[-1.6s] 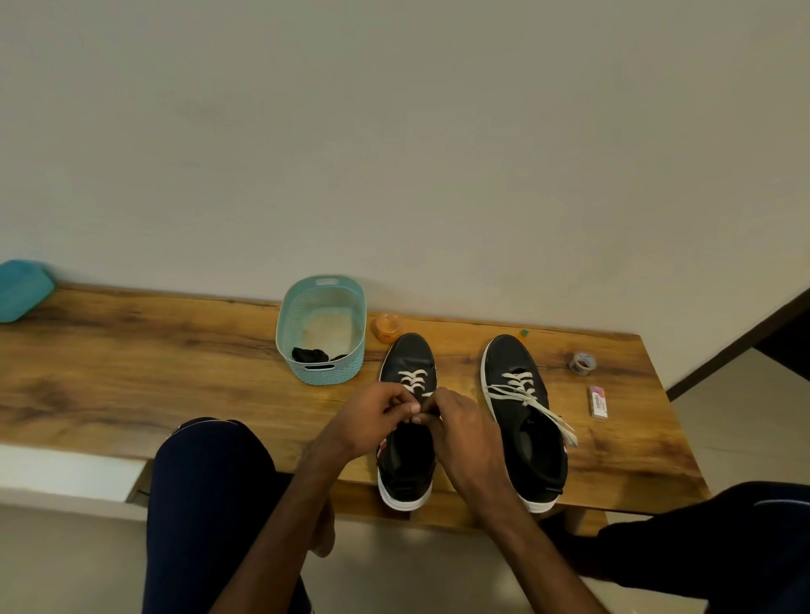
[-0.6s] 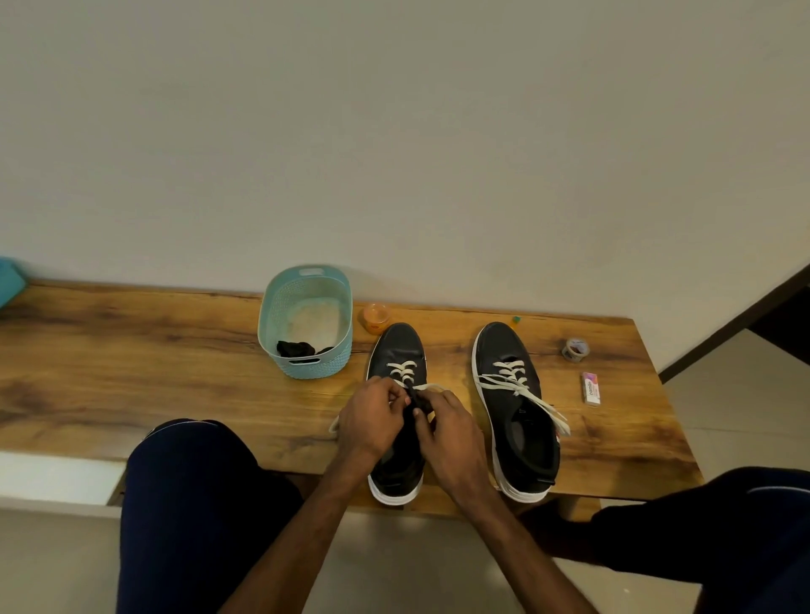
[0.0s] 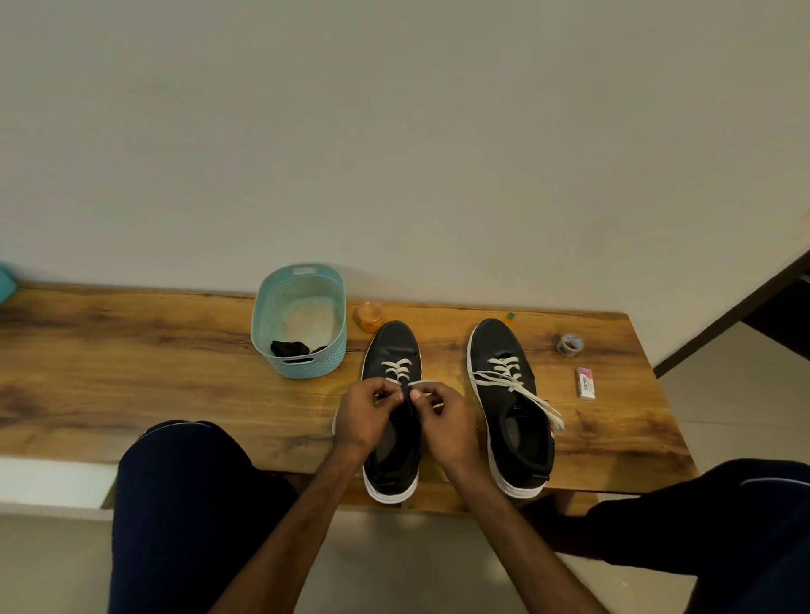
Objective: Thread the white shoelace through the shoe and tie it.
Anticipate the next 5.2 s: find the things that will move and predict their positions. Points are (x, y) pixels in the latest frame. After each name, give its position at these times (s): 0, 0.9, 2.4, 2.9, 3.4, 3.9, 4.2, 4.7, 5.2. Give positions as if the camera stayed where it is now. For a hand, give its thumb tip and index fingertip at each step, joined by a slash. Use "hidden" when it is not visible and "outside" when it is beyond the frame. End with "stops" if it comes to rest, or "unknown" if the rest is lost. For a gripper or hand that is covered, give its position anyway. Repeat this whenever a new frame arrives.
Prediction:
white shoelace: (399, 377) (413, 392) (394, 384) (380, 379) (380, 383) (383, 377) (392, 381) stops
left hand: (401, 396)/(406, 393) (387, 401)/(362, 390) (369, 396)/(369, 388) (370, 397)/(372, 389) (372, 394)/(371, 386) (364, 390)/(376, 392) (375, 396)/(381, 397) (376, 396)/(380, 395) (369, 398)/(380, 401)
right hand: (413, 393)/(411, 389) (472, 374)/(464, 379) (431, 360)/(433, 359) (387, 395)/(381, 389) (384, 395)/(381, 389) (388, 399)/(390, 377) (386, 404)/(402, 373) (391, 392)/(394, 392) (387, 395)/(379, 385)

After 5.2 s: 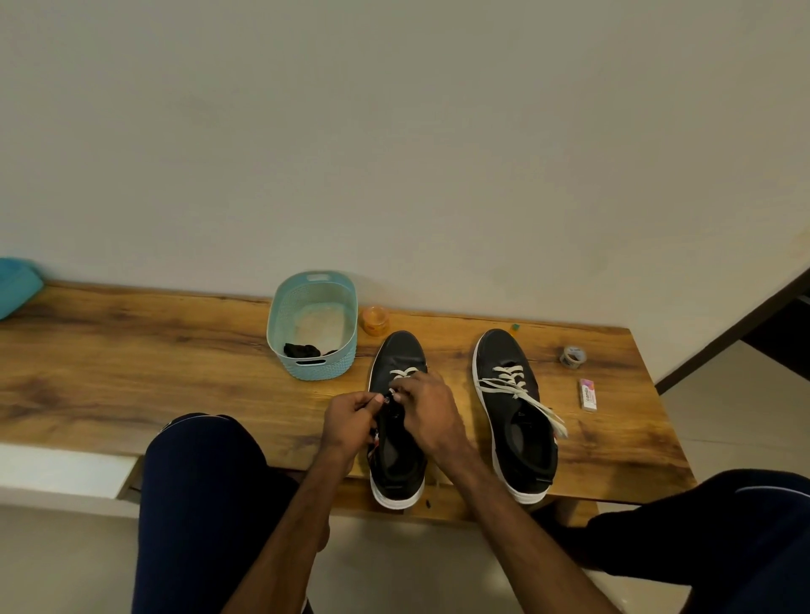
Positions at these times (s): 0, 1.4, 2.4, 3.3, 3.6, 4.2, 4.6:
white shoelace: (401, 379) (401, 391) (401, 393) (413, 413) (413, 411) (423, 413) (422, 418)
left hand: (378, 400)/(388, 403) (336, 365)/(344, 363) (362, 392)/(366, 394) (363, 300)/(380, 325) (398, 323)/(402, 301) (404, 279)/(401, 266) (419, 280)/(406, 263)
right hand: (396, 397)/(388, 387) (397, 428)/(428, 399) (413, 419)/(429, 405) (446, 349)/(416, 343) (448, 313)/(430, 332) (454, 282)/(448, 278) (444, 282)/(446, 273)

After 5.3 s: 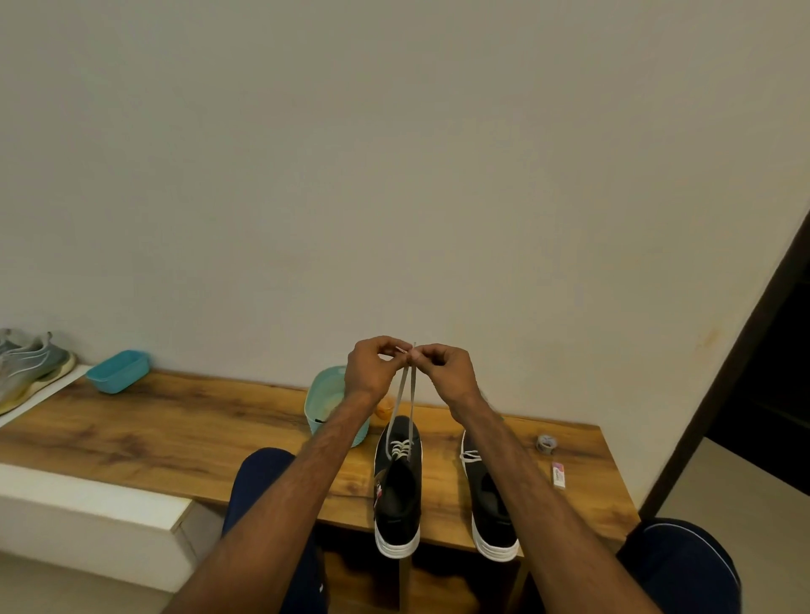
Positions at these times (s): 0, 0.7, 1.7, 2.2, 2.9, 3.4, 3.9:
white shoelace: (400, 438) (400, 441) (400, 439) (399, 432) (397, 457) stops
left hand: (415, 353)/(407, 349) (402, 360)/(395, 361) (397, 363)/(392, 364) (361, 366)/(369, 370) (390, 485)/(375, 488) (361, 442)/(359, 449) (381, 462)/(383, 458)
right hand: (415, 355)/(411, 352) (406, 357)/(407, 362) (399, 365)/(406, 367) (442, 367)/(444, 366) (400, 477)/(414, 473) (437, 451)/(434, 453) (412, 469)/(411, 459)

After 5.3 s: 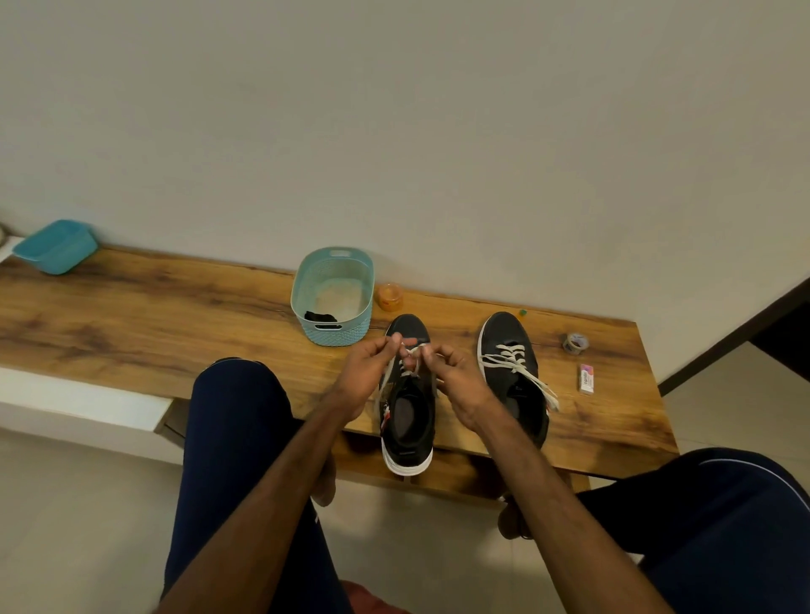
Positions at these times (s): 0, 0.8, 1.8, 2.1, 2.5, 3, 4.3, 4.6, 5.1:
black sneaker with white sole: (408, 394) (408, 394) (408, 394) (408, 394) (408, 394) (408, 394) (408, 394) (408, 394) (423, 382)
white shoelace: (409, 354) (405, 355) (407, 358) (407, 357) (403, 358) (400, 360) (405, 366) (404, 366) (453, 328)
left hand: (399, 338)/(411, 355) (412, 358)/(406, 344) (410, 366)/(399, 363) (406, 360)/(399, 357) (407, 362)/(393, 362) (403, 363)/(392, 366) (371, 354)/(362, 359) (386, 362)/(360, 346) (418, 393)/(405, 368)
right hand: (424, 353)/(413, 355) (419, 353)/(420, 350) (415, 350)/(418, 352) (413, 365)/(412, 363) (414, 365)/(414, 355) (411, 362)/(410, 366) (457, 389)/(461, 391) (436, 389)/(445, 376) (431, 394)/(442, 395)

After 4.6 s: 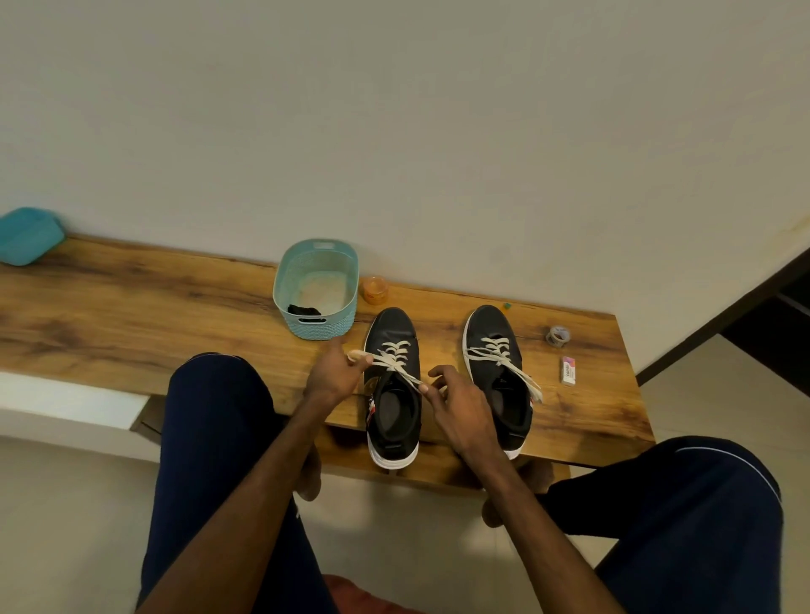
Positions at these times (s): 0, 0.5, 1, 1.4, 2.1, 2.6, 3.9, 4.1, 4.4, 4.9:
black sneaker with white sole: (392, 387) (409, 375) (427, 351) (430, 351) (430, 352) (430, 352) (433, 351) (434, 352) (431, 342) (435, 330)
black sneaker with white sole: (497, 380) (497, 380) (497, 380) (494, 378) (497, 383) (497, 383) (502, 388) (495, 386) (476, 363) (481, 344)
white shoelace: (391, 361) (441, 322) (441, 322) (441, 322) (456, 323) (446, 328) (429, 324) stops
white shoelace: (497, 356) (497, 356) (497, 356) (497, 356) (489, 350) (490, 360) (482, 327) stops
left hand: (372, 356)/(345, 340) (404, 387)/(391, 362) (416, 366)/(414, 344) (422, 352)/(414, 308) (418, 340)/(413, 331) (418, 348)/(417, 344) (445, 369)/(443, 354) (456, 383)/(442, 361) (464, 377)/(445, 350) (481, 394)/(463, 350)
right hand: (422, 383)/(431, 370) (418, 387)/(428, 389) (437, 363)/(458, 341) (508, 389)/(524, 376) (493, 361)/(494, 344) (511, 380)/(486, 362) (521, 396)/(530, 375) (518, 398)/(522, 364) (487, 379)/(496, 341) (515, 321)/(513, 315)

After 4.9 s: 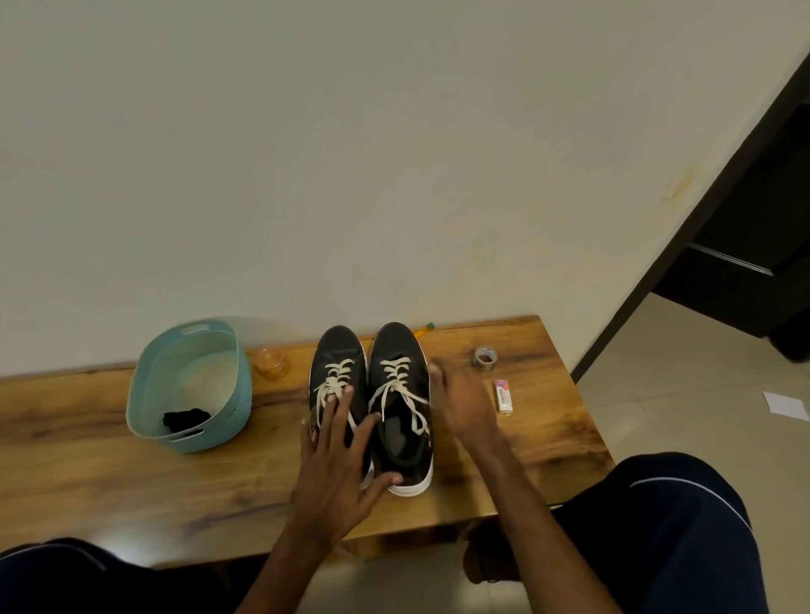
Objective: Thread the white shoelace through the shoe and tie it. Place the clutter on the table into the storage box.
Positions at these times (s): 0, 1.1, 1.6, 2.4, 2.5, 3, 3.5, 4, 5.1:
orange pen-like stick with green tip: (421, 332) (427, 335) (420, 360) (282, 337) (249, 353) (184, 402) (183, 415) (192, 411) (192, 411)
white and pink eraser: (502, 396) (502, 396) (502, 396) (502, 396) (502, 396) (502, 396) (502, 396) (502, 396) (433, 357)
left hand: (402, 474)/(375, 418) (409, 467)/(387, 410) (368, 471)/(326, 411) (219, 449)/(210, 398) (221, 452)/(220, 413) (122, 434)/(117, 428) (140, 430)/(130, 426) (201, 401)/(193, 372) (132, 424)/(110, 422)
right hand: (426, 366)/(426, 356) (434, 348)/(438, 347) (424, 371)/(428, 370) (295, 349)/(297, 344) (268, 359)/(270, 351) (217, 391)/(211, 391) (214, 399)/(204, 390) (384, 332)/(388, 322) (421, 366)/(434, 362)

